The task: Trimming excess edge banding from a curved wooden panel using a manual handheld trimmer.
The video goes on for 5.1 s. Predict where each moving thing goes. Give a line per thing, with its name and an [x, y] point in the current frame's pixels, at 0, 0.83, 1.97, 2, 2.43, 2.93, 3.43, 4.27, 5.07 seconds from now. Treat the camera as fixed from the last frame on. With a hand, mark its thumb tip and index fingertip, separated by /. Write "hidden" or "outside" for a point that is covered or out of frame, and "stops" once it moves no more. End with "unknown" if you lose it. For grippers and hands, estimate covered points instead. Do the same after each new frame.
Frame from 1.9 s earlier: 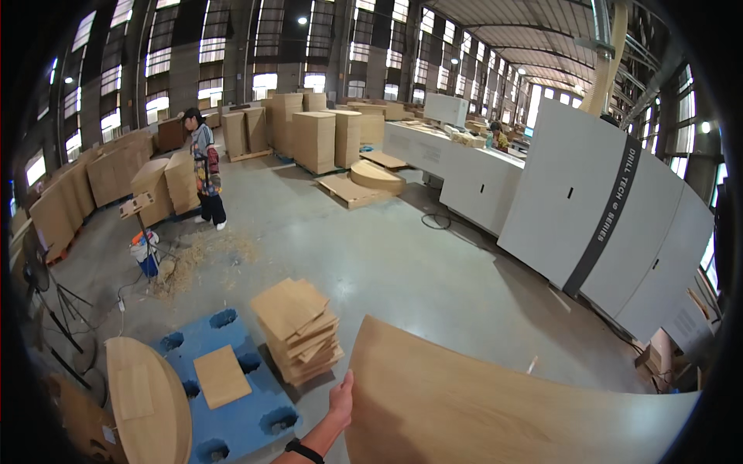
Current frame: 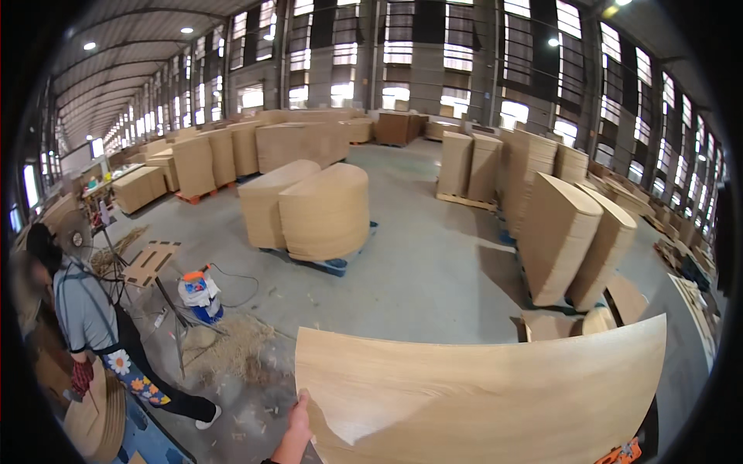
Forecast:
semicircular wooden panel: [476, 400] [435, 225] [345, 197] [344, 197] [336, 187] [326, 186] [335, 157] [335, 157] hidden
orange handheld edge trimmer: [622, 454] [517, 246] [394, 192] [392, 191] [377, 177] hidden hidden [312, 302] outside
left hand: [302, 390]/[309, 395] [309, 261]/[315, 269] [313, 217]/[311, 223] [312, 216]/[310, 222] [304, 205]/[302, 209] [299, 200]/[297, 208] [341, 171]/[337, 169] [381, 176]/[378, 181] unknown
right hand: [624, 449]/[615, 449] [514, 247]/[512, 243] [401, 188]/[399, 188] [393, 191]/[391, 192] [377, 178]/[375, 179] [366, 176]/[366, 178] unknown

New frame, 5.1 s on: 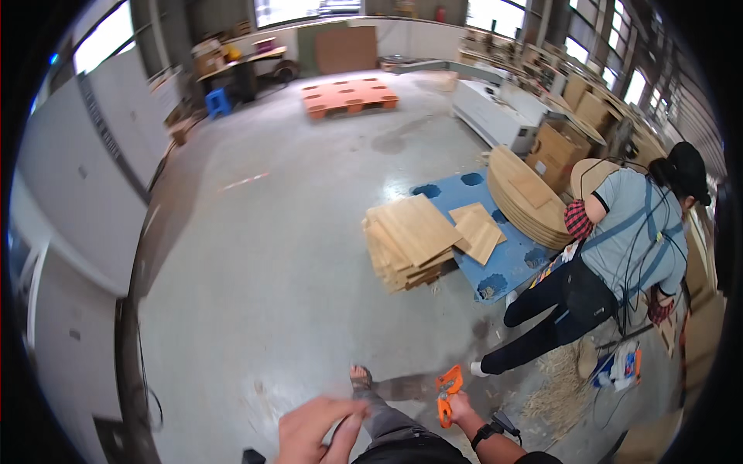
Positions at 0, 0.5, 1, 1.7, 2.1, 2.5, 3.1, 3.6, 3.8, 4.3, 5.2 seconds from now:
orange handheld edge trimmer: [448, 392] [395, 250] [390, 226] [426, 170] [461, 158] [504, 169] [514, 188] [484, 182] [440, 174] [368, 204] [501, 203]
square brown wooden board: [528, 189] [528, 189] [528, 189] [528, 189] [528, 189] [528, 189] [538, 189] [514, 178] [469, 193] [406, 229] [447, 212]
left hand: [372, 428]/[370, 412] [264, 71]/[267, 64] [343, 62]/[344, 61] [414, 102]/[414, 105] [473, 118]/[474, 120] [518, 153]/[522, 156] [530, 178]/[533, 180] [506, 164]/[507, 167] [490, 165]/[489, 165] [470, 161]/[471, 161] [530, 176]/[534, 175]
right hand: [449, 385]/[446, 380] [395, 254]/[392, 248] [393, 224]/[394, 221] [423, 169]/[427, 170] [458, 156]/[463, 158] [502, 167]/[506, 169] [512, 186]/[515, 188] [482, 180]/[483, 180] [439, 172]/[442, 174] [368, 200]/[370, 205] [499, 200]/[503, 205]

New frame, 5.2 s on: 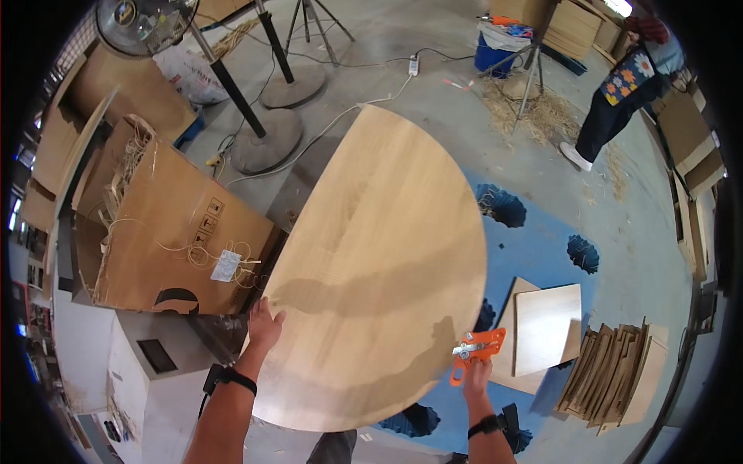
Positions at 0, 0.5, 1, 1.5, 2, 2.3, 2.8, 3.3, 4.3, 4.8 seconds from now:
orange handheld edge trimmer: [476, 350] [476, 335] [507, 357] outside outside outside hidden hidden outside hidden
semicircular wooden panel: [371, 273] [357, 280] [356, 324] outside hidden hidden hidden hidden hidden hidden
left hand: [283, 315]/[266, 300] [274, 284]/[267, 288] [243, 332]/[236, 339] unknown
right hand: [474, 359]/[474, 344] [477, 339]/[472, 334] [523, 344]/[503, 349] outside/[394, 438] outside outside unknown

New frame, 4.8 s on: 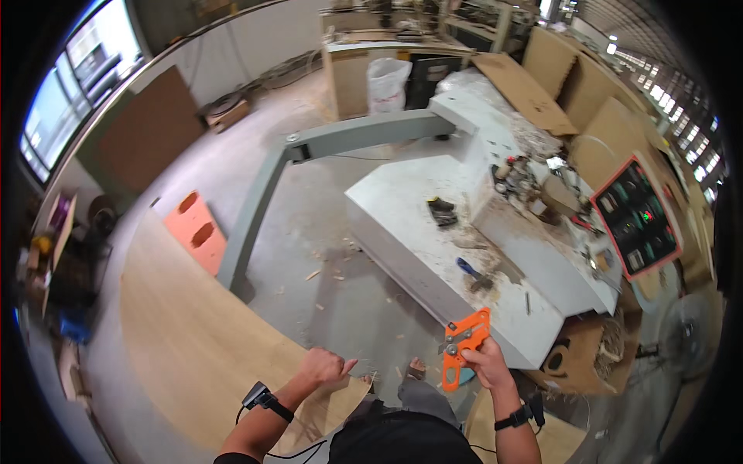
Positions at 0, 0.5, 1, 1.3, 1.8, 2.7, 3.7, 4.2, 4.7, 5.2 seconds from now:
orange handheld edge trimmer: [463, 345] [430, 343] [410, 366] [385, 362] [377, 362] [375, 364] [390, 378] [390, 345] [370, 342] [371, 347]
semicircular wooden panel: [215, 354] [221, 354] [220, 339] [231, 336] [234, 327] [238, 323] [242, 314] [253, 302] [250, 304] [246, 305]
left hand: [354, 360]/[331, 371] [340, 345]/[332, 341] [354, 358]/[341, 342] [359, 370]/[349, 356] [358, 370]/[345, 359] [358, 371]/[345, 359] [353, 364]/[338, 351] [366, 350]/[356, 341] [347, 353]/[335, 340] [347, 353]/[335, 343]
right hand: [465, 351]/[465, 333] [446, 353]/[431, 346] [407, 375]/[411, 364] [378, 374]/[386, 364] [370, 373]/[379, 363] [363, 372]/[380, 369] [378, 387]/[389, 384] [385, 354]/[391, 344] [367, 356]/[369, 344] [369, 359]/[371, 349]

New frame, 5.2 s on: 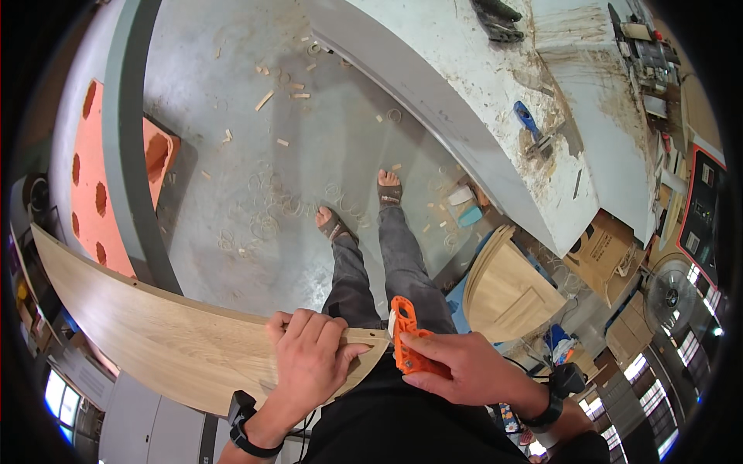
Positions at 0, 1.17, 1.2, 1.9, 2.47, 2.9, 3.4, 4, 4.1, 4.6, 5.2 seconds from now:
orange handheld edge trimmer: [407, 338] [407, 342] [407, 342] [404, 340] [403, 342] [416, 312] [458, 281] [430, 240] [407, 208] [208, 28] [197, 24]
semicircular wooden panel: [174, 342] [191, 350] [191, 350] [190, 349] [190, 348] [188, 356] [174, 369] [135, 350] [129, 329] [162, 272] [167, 256]
left hand: [367, 347]/[341, 331] [385, 355]/[357, 335] [386, 355]/[357, 336] [386, 355]/[359, 341] [387, 358]/[359, 339] [387, 333]/[384, 333] [379, 284]/[365, 293] [194, 104]/[169, 78] [216, 163]/[166, 124] [286, 384]/[274, 365] [274, 381]/[274, 369]
right hand: [412, 381]/[407, 338] [415, 385]/[405, 342] [414, 385]/[404, 342] [410, 384]/[402, 342] [411, 380]/[402, 340] [415, 337]/[415, 300] [473, 326]/[441, 256] [446, 227]/[418, 214] [413, 208]/[400, 177] [192, 51]/[211, 28] [182, 52]/[202, 29]

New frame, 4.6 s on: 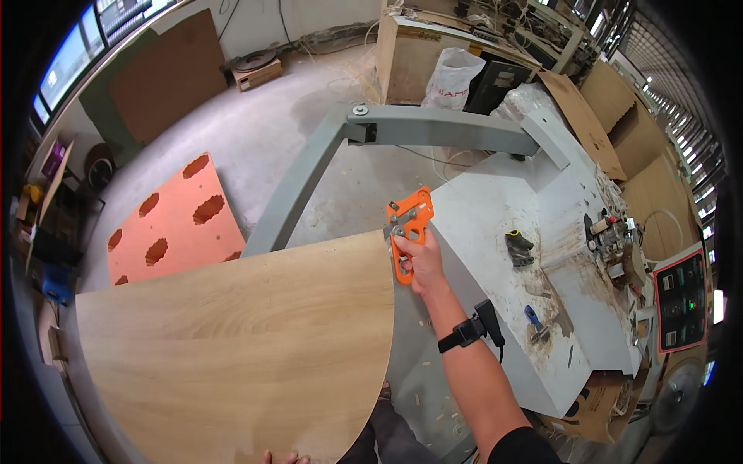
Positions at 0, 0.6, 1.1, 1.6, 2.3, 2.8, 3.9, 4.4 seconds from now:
orange handheld edge trimmer: [407, 230] [401, 222] [404, 229] [404, 263] [393, 211] [394, 213] [318, 223] [290, 285]
semicircular wooden panel: [244, 354] [249, 346] [249, 342] [246, 338] [246, 344] [249, 342] [216, 325] [218, 336]
left hand: outside outside outside outside/[314, 463] outside outside [290, 458]/[279, 431] [157, 452]/[141, 444]
right hand: [398, 237]/[405, 229] [390, 233]/[399, 226] [394, 238]/[402, 234] [391, 272]/[401, 267] [383, 222]/[391, 217] [385, 224]/[392, 219] [309, 238]/[319, 230] [282, 295]/[295, 288]

